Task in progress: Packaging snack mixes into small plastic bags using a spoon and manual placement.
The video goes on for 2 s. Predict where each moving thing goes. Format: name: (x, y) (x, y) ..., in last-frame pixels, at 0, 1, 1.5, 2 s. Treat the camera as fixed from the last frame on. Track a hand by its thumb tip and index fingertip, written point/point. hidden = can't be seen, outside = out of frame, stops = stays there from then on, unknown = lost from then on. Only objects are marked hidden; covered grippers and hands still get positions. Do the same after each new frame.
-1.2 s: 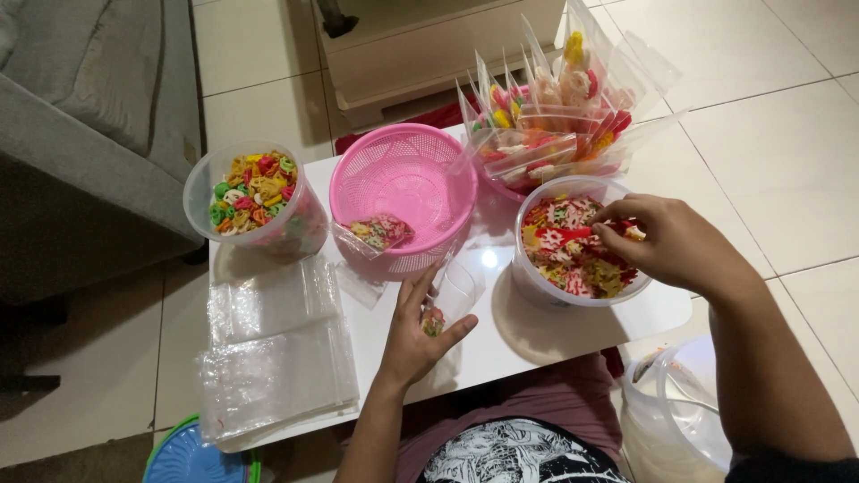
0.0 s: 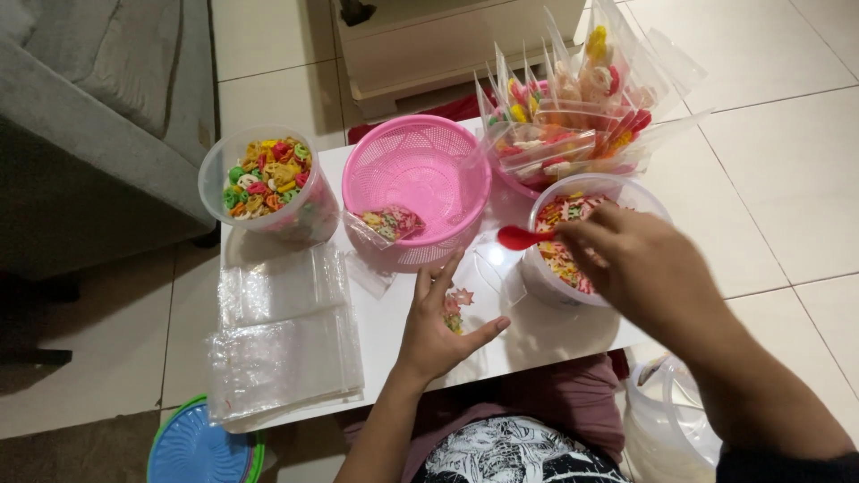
red plastic spoon: (526, 237) (594, 241) (597, 228) (508, 267)
left hand: (504, 324)/(464, 249) (490, 315)/(453, 251) (493, 316)/(454, 248) (520, 331)/(475, 253)
right hand: (563, 246)/(557, 235) (621, 236)/(614, 229) (633, 226)/(624, 222) (549, 271)/(545, 262)

